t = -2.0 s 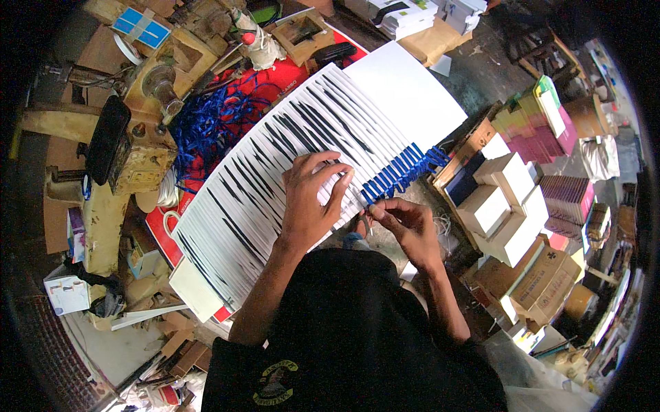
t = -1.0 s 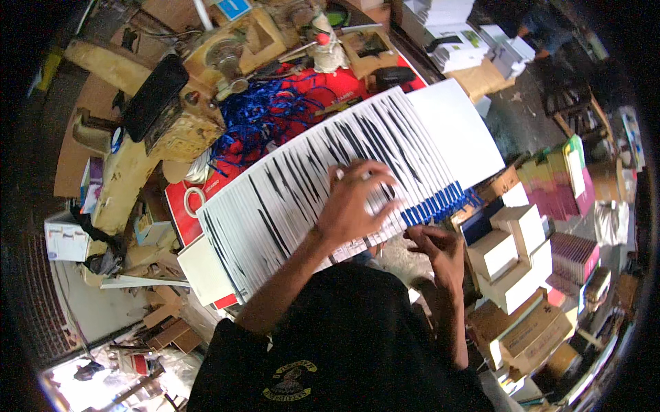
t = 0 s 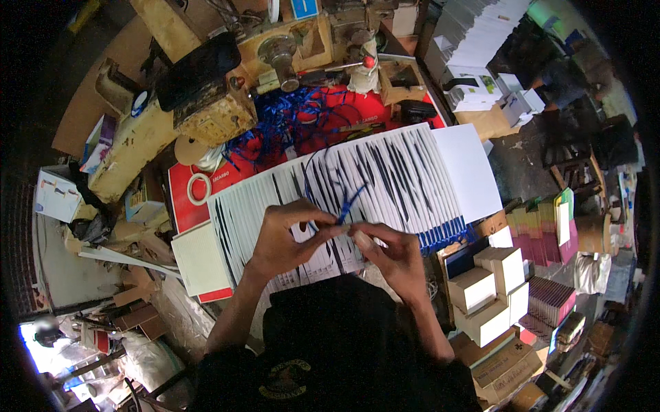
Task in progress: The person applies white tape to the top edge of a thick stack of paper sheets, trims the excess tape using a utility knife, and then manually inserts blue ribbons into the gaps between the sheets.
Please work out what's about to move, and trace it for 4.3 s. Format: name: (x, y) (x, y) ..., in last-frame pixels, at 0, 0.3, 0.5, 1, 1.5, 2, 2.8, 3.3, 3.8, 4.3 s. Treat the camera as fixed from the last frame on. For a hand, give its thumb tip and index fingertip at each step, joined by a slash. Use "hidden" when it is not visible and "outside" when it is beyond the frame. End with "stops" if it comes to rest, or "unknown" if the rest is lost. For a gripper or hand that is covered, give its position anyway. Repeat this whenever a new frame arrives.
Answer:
blue ribbon: (348, 206) (347, 229) (344, 231) (524, 306) (414, 259) (401, 247) (426, 245) hidden hidden hidden
blue ribbon: (311, 180) (306, 214) (301, 220) (252, 228) (352, 190) (323, 194) (323, 194) (323, 194) (323, 194) (365, 198)
left hand: (335, 231)/(335, 220) (316, 257)/(313, 249) (301, 255)/(298, 249) (256, 233)/(254, 212) (371, 241)/(371, 227) (389, 232)/(391, 222) (363, 216)/(357, 190) (359, 213)/(359, 209) (397, 274)/(398, 270) (349, 209)/(350, 195)
right hand: (357, 240)/(355, 230) (349, 231)/(348, 231) (359, 232)/(359, 236) (501, 315)/(503, 304) (416, 269)/(412, 273) (410, 254)/(403, 257) (435, 322)/(441, 303) outside (452, 281)/(460, 264) (403, 289)/(401, 280)

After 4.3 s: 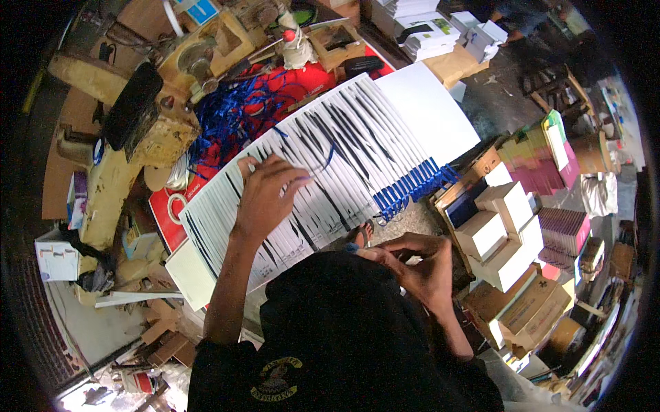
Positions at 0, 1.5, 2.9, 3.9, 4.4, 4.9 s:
blue ribbon: (320, 168) (380, 210) (374, 206) (374, 206) hidden hidden
blue ribbon: (280, 132) (280, 132) (281, 130) (400, 291) (370, 247) (371, 211)
left hand: (306, 183)/(303, 170) (357, 192)/(363, 179) (287, 141)/(285, 110) (389, 306)/(392, 294) (351, 192)/(351, 181) (361, 201)/(357, 184)
right hand: (382, 253)/(378, 243) (384, 216)/(380, 218) (399, 218)/(401, 213) (390, 307)/(397, 272) (378, 228)/(375, 228) (380, 225)/(375, 224)

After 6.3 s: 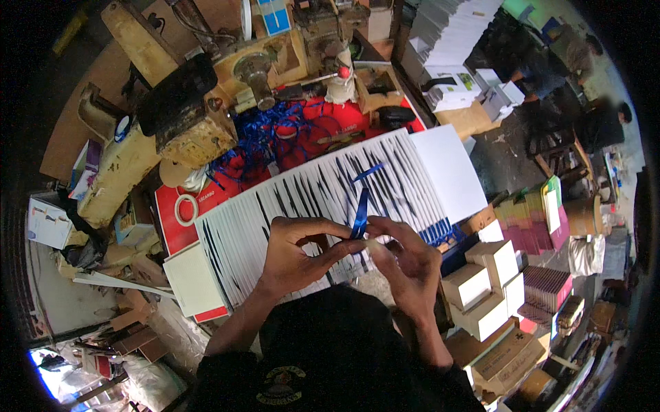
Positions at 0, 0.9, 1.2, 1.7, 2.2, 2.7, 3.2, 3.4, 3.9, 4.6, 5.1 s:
blue ribbon: (360, 216) (399, 285) (390, 271) (409, 278) (422, 277) (420, 275) (400, 280) (392, 269) (384, 260) stops
blue ribbon: (367, 175) (278, 237) (278, 237) (278, 237) (278, 237) (278, 237) (278, 237) (278, 237) (278, 237) (278, 237) (353, 273)
left hand: (355, 245)/(354, 236) (277, 231)/(270, 199) (349, 260)/(356, 237) (372, 245)/(377, 233) (385, 253)/(377, 233) (385, 251)/(376, 234) (378, 239)/(375, 228) (374, 239)/(377, 230) (376, 246)/(377, 234) (357, 241)/(354, 226) (319, 286)/(319, 277)
right hand: (370, 245)/(370, 229) (403, 302)/(402, 294) (391, 279)/(389, 278) (389, 270)/(389, 269) (393, 269)/(391, 269) (388, 268)/(390, 270) (406, 289)/(403, 289) (394, 275)/(389, 278) (387, 267)/(383, 269) (389, 271)/(385, 267) (362, 303)/(363, 290)

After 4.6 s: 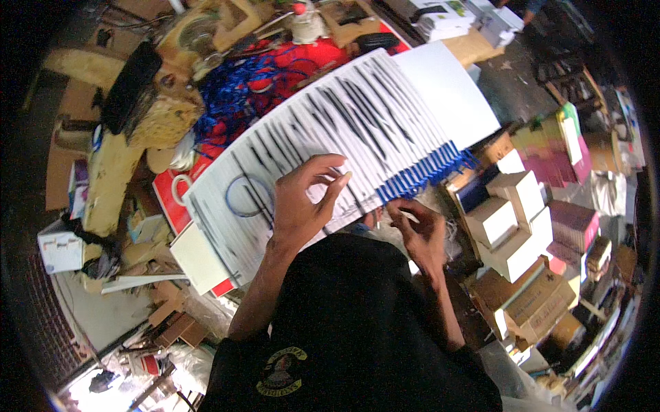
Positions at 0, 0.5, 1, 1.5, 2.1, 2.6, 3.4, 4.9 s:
blue ribbon: (249, 195) (341, 217) (397, 223) (379, 205) (378, 203) (393, 223) hidden hidden
blue ribbon: hidden hidden hidden hidden hidden hidden (295, 138) (387, 264)
blue ribbon: hidden hidden hidden hidden hidden hidden (258, 136) (283, 176)
left hand: (347, 180)/(341, 164) (310, 239)/(307, 229) (385, 319)/(394, 293) (356, 185)/(359, 171) (373, 198)/(359, 170) (284, 85)/(266, 84) (293, 172)/(290, 164) (352, 272)/(356, 264)
right hand: (395, 211)/(390, 207) (359, 253)/(359, 237) (407, 233)/(402, 232) (384, 210)/(379, 214) (383, 210)/(380, 211) (423, 218)/(425, 214) (355, 196)/(353, 183) (397, 284)/(384, 255)

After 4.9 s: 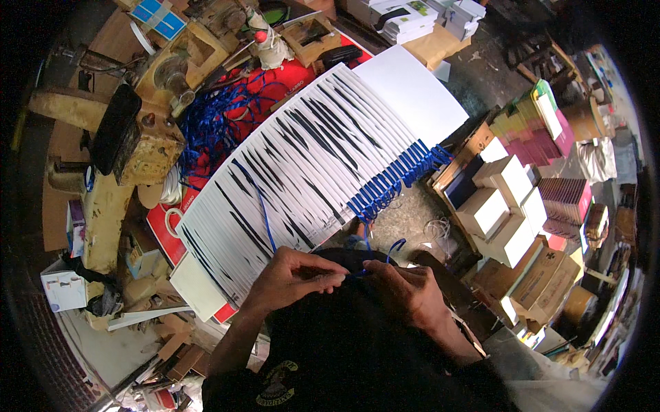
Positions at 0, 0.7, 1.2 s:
blue ribbon: (373, 268) (348, 253) (357, 216)
left hand: (339, 280)/(343, 272) (343, 254)/(344, 236) (331, 195)/(328, 180)
right hand: (386, 286)/(369, 260) (355, 253)/(355, 241) (363, 227)/(362, 224)

